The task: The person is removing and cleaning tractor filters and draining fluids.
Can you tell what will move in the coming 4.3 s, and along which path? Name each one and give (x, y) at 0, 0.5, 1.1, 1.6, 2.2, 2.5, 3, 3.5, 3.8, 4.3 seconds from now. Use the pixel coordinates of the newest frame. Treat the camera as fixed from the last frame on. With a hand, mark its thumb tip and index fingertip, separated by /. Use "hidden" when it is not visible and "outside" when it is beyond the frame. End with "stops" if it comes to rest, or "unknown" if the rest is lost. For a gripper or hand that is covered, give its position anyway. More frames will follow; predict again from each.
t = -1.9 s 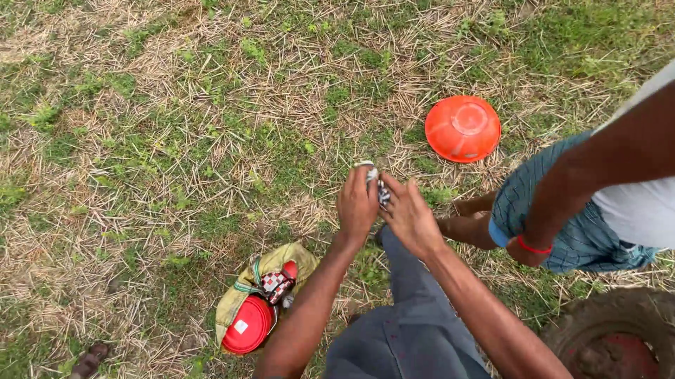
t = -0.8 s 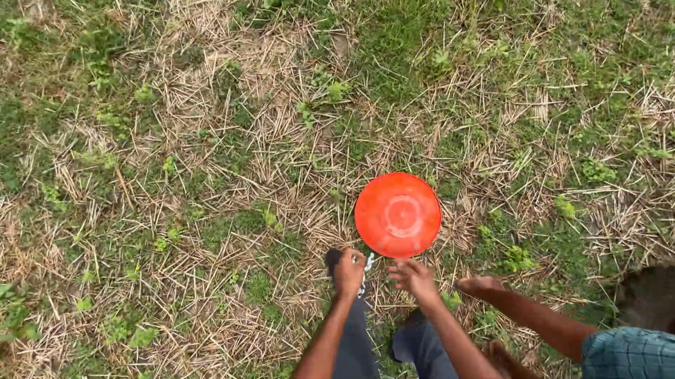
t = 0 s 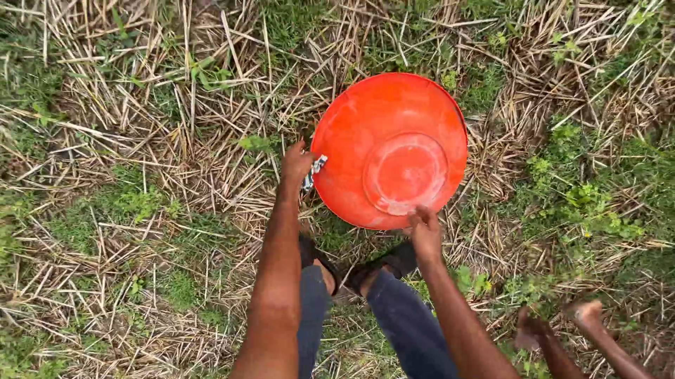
orange plastic basin: (389, 151) outside hidden hidden hidden outside outside outside outside hidden
blue and white striped rag: (314, 171) outside hidden hidden hidden outside outside outside outside hidden
left hand: (314, 154)/(307, 145) outside unknown
right hand: (412, 216)/(415, 209) outside/(659, 327) outside outside outside outside outside outside outside unknown

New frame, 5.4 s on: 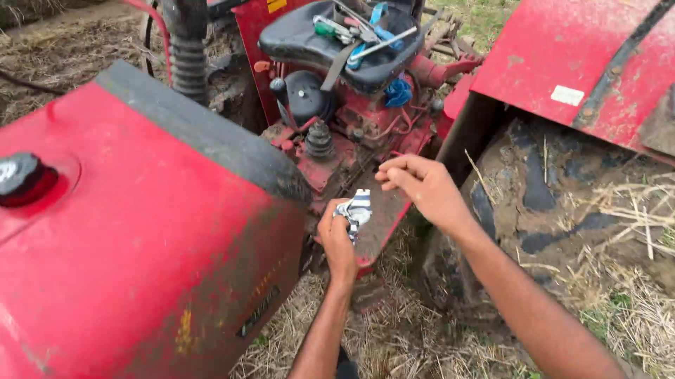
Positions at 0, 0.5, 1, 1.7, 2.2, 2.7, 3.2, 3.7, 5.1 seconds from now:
blue and white striped rag: (355, 213) (355, 88) (349, 52) (346, 44) (352, 49) (360, 56) (370, 64) outside outside
silver ring spanner: hidden hidden hidden hidden (337, 26) outside outside (282, 358) outside
green-handled screwdriver: (327, 31) (327, 31) (331, 21) (330, 22) (319, 17) (314, 19) (344, 38) outside hidden
left hand: (344, 213)/(354, 203) (341, 75)/(335, 67) (336, 35)/(330, 12) (333, 23)/(327, 13) (334, 26)/(329, 18) (332, 28)/(324, 18) (347, 27)/(343, 38) outside outside
right hand: (391, 172)/(382, 170) (369, 22)/(367, 22) (340, 26)/(343, 21) (341, 12)/(340, 18) (340, 22)/(339, 17) outside outside (306, 373)/(298, 372) outside

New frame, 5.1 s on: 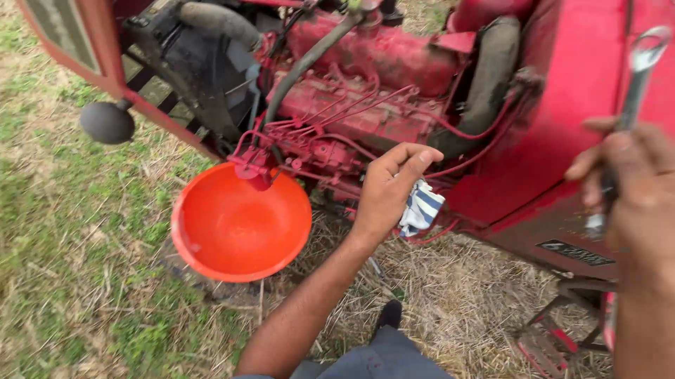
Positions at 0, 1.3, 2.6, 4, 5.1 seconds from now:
blue and white striped rag: (421, 208) (233, 217) (270, 206) stops
silver ring spanner: (624, 124) (230, 195) (210, 185) (250, 183) (271, 161)
left hand: (419, 158)/(430, 158) (223, 177)/(222, 182) (243, 154)/(237, 157) (243, 152)/(242, 151) (246, 151)/(243, 151)
right hand: (607, 145)/(591, 138) (235, 189)/(233, 188) (213, 184)/(206, 191) (249, 168)/(249, 178) (264, 162)/(272, 164)

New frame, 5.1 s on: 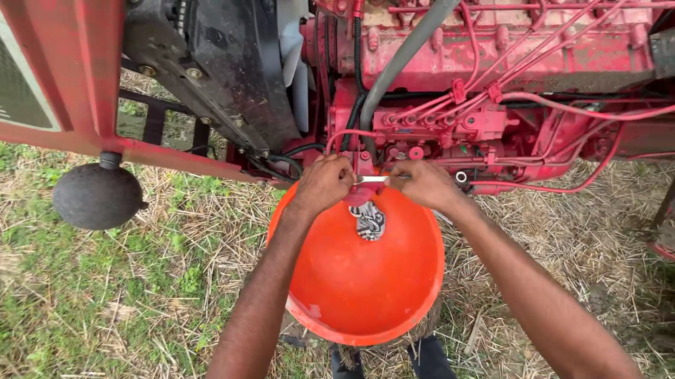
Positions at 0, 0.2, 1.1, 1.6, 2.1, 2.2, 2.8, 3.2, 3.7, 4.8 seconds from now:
silver ring spanner: (406, 179) (389, 204) (369, 235) (331, 231) (362, 235) (351, 234) (527, 34) outside outside hidden
left hand: (355, 176)/(347, 176) (352, 174)/(347, 175) (350, 179)/(342, 178) (349, 180)/(343, 180) (353, 179)/(345, 177) (354, 178)/(344, 177) (360, 187)/(351, 179) (357, 187)/(348, 179) (359, 184)/(348, 171) (341, 190)/(347, 177)
right hand: (391, 182)/(397, 179) (382, 199)/(384, 202) (359, 203)/(355, 206) (343, 211)/(337, 216) (362, 212)/(358, 221) (358, 212)/(354, 220) (515, 51)/(513, 32) outside (530, 13)/outside (373, 171)/(351, 168)

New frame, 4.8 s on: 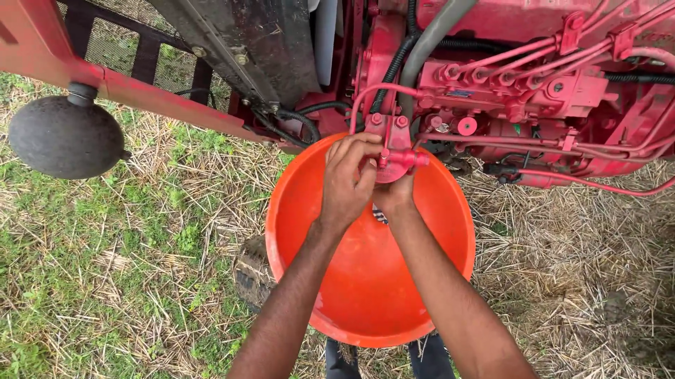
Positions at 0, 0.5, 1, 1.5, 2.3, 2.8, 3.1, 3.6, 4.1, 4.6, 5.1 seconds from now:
red filter canister: hidden hidden hidden hidden hidden hidden hidden hidden (380, 179) (392, 206) (410, 211)
left hand: (369, 169)/(379, 153) (363, 169)/(381, 150) (373, 170)/(382, 147) (390, 162)/(380, 157) (396, 159)/(378, 151) (391, 158)/(370, 148) (387, 156)/(375, 135) (391, 155)/(370, 142) (341, 178)/(349, 199) (343, 187)/(355, 188) (372, 192)/(386, 194)
right hand: (404, 147)/(377, 141) (408, 145)/(380, 137) (404, 144)/(380, 137) (396, 147)/(372, 144) (398, 147)/(381, 148) (397, 145)/(369, 141) (402, 142)/(371, 138) (400, 143)/(371, 140) (389, 150)/(366, 148) (421, 186)/(416, 187) (423, 196)/(444, 183)

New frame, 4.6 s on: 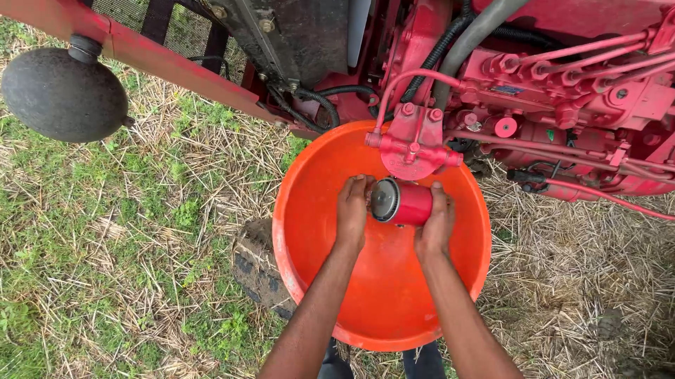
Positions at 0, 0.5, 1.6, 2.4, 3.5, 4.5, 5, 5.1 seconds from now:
orange plastic basin: (382, 236) (382, 236) (382, 236) (370, 236) (350, 211) stops
red filter canister: (405, 202) (425, 210) (416, 216) (406, 215) (375, 218) (373, 225) (378, 219) (381, 222)
pleated filter element: (385, 200) hidden (406, 213) (395, 215) (377, 213) (394, 217) (406, 220) (411, 219)
left hand: (357, 177)/(369, 179) (386, 186)/(400, 189) (371, 206)/(370, 181) (273, 218)/(258, 197) (385, 238)/(366, 188) (380, 243)/(374, 197) (375, 239)/(372, 195) (380, 242)/(377, 198)
right hand: (439, 184)/(431, 185) (442, 196)/(465, 184) (442, 201)/(427, 196) (432, 194)/(411, 188) (391, 204)/(380, 200) (373, 201)/(392, 237) (443, 179)/(443, 221) (443, 186)/(442, 226)

